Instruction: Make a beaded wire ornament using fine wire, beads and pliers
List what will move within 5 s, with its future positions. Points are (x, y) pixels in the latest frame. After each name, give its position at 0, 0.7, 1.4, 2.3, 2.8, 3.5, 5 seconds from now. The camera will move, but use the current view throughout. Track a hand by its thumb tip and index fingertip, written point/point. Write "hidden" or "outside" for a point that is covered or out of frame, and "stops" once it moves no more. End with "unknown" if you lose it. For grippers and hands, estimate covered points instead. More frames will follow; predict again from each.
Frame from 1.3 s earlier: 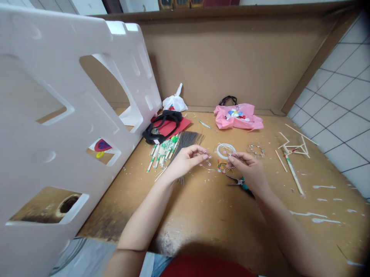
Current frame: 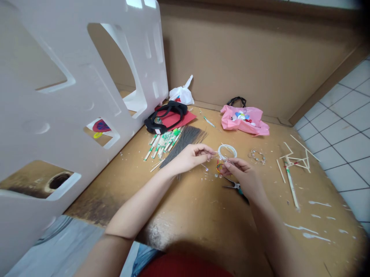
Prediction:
left hand: (212, 157)/(214, 154) (218, 163)/(218, 162) (217, 155)/(213, 166) (212, 149)/(211, 158) (214, 152)/(211, 162) (219, 159)/(215, 168) (213, 157)/(217, 157)
right hand: (226, 163)/(224, 163) (223, 165)/(221, 164) (222, 166)/(220, 164) (245, 157)/(238, 156) (236, 169)/(230, 164) (227, 169)/(221, 168) (226, 164)/(223, 163)

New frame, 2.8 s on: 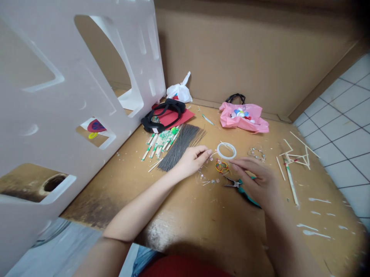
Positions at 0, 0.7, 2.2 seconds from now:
left hand: (212, 151)/(210, 161) (218, 158)/(213, 167) (211, 156)/(216, 156)
right hand: (235, 168)/(228, 164) (226, 169)/(219, 167) (225, 163)/(222, 162)

